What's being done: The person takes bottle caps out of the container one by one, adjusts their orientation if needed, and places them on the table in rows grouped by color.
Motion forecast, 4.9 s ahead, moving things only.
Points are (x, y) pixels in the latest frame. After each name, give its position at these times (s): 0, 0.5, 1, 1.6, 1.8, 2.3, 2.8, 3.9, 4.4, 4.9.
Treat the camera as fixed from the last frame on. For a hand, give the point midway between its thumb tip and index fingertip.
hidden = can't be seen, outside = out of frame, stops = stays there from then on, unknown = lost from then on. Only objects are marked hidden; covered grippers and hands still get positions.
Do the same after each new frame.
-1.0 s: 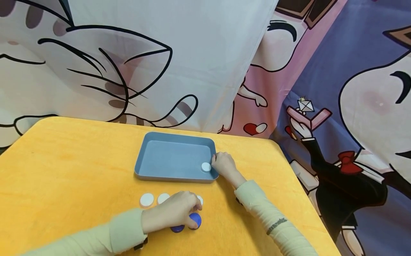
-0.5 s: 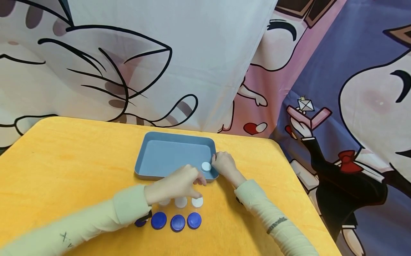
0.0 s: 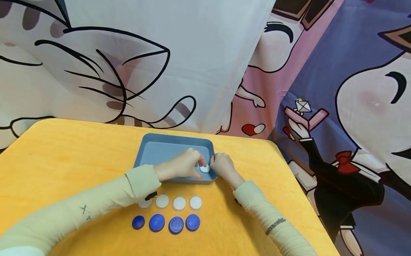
white bottle cap: (205, 169) (205, 169) (205, 169) (206, 167) (206, 167) (205, 167) (204, 166) (200, 168) (202, 171) (207, 181)
left hand: (203, 173) (209, 163) (209, 163) (207, 166) (206, 167) (205, 169) (204, 168) (199, 170) (203, 174) (208, 183)

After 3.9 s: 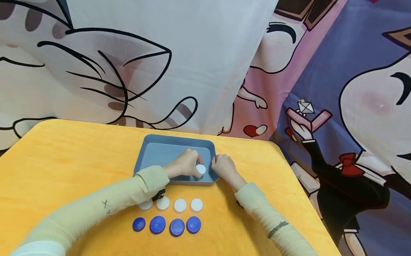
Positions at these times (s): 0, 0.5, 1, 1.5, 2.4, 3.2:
white bottle cap: (201, 169) (203, 173) (208, 182) (211, 194) (213, 206) (212, 206)
left hand: (201, 171) (204, 176) (209, 185) (212, 198) (212, 210) (209, 211)

